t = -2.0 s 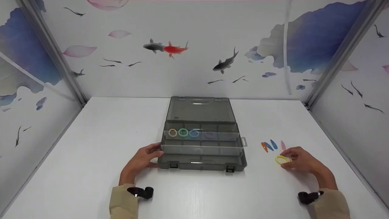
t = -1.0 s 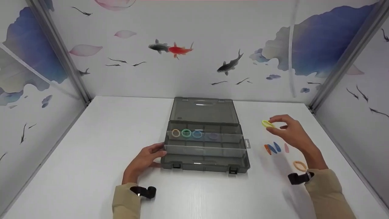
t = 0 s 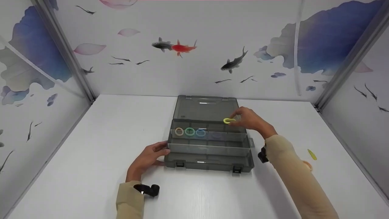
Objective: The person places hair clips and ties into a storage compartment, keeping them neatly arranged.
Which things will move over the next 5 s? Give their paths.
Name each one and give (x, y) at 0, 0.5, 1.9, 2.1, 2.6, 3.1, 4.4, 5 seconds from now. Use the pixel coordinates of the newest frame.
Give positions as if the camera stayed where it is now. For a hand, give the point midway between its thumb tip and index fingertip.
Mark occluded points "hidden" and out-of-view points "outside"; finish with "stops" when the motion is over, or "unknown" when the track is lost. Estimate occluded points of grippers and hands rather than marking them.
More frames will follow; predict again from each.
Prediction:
yellow hair tie: (229, 121) (227, 130) (222, 135) stops
right hand: (233, 123) (230, 131) (227, 126) (232, 126) (252, 134) (279, 139) (306, 165) (304, 164)

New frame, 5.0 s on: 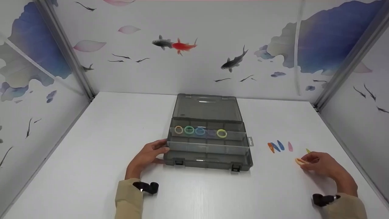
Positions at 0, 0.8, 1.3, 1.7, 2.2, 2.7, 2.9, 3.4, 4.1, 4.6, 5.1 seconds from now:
orange hair tie: (301, 162) (263, 136) (240, 122) (236, 122) (235, 132) stops
right hand: (303, 163) (264, 136) (243, 125) (239, 125) (238, 123) (251, 124) (262, 127) (295, 130) (311, 144) (310, 150) (308, 152)

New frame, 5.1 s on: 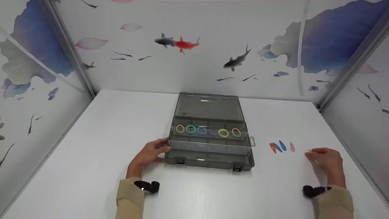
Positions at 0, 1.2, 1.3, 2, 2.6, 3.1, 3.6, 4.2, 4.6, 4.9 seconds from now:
yellow hair clip: (311, 151) (307, 151) (305, 150) (285, 136) (255, 123) (216, 116) (193, 118) (176, 131) (174, 137) (176, 140)
right hand: (311, 153) (312, 154) (311, 152) (289, 137) (258, 125) (221, 119) (198, 121) (181, 132) (182, 138) (183, 140)

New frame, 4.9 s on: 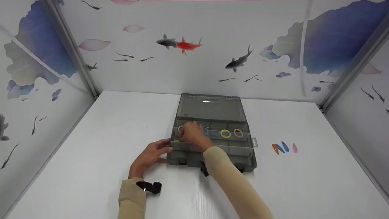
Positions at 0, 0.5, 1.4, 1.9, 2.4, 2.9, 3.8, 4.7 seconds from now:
right hand: (185, 141) (183, 134) (228, 128) (259, 128) (290, 129) (298, 140) (297, 149) (297, 148)

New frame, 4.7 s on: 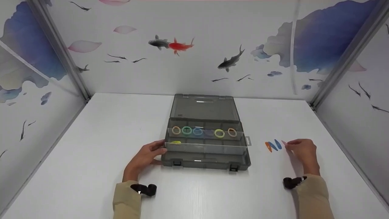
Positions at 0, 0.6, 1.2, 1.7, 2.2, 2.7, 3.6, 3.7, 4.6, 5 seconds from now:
pink hair clip: (284, 144) (283, 143) (279, 126) (257, 124) (222, 116) (194, 121) (184, 137) (184, 139) (187, 142) (187, 142)
right hand: (289, 145) (289, 145) (282, 128) (259, 125) (227, 120) (200, 125) (190, 138) (190, 140) (193, 132) (211, 125)

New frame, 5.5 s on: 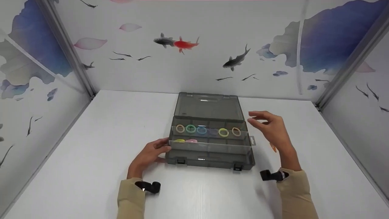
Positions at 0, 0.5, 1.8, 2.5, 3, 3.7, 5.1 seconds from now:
blue hair clip: (283, 144) (283, 144) (282, 142) (281, 142) (277, 132) (250, 122) (200, 135)
right hand: (251, 118) (280, 124) (284, 145) (285, 144) (280, 135) (254, 123) (206, 136)

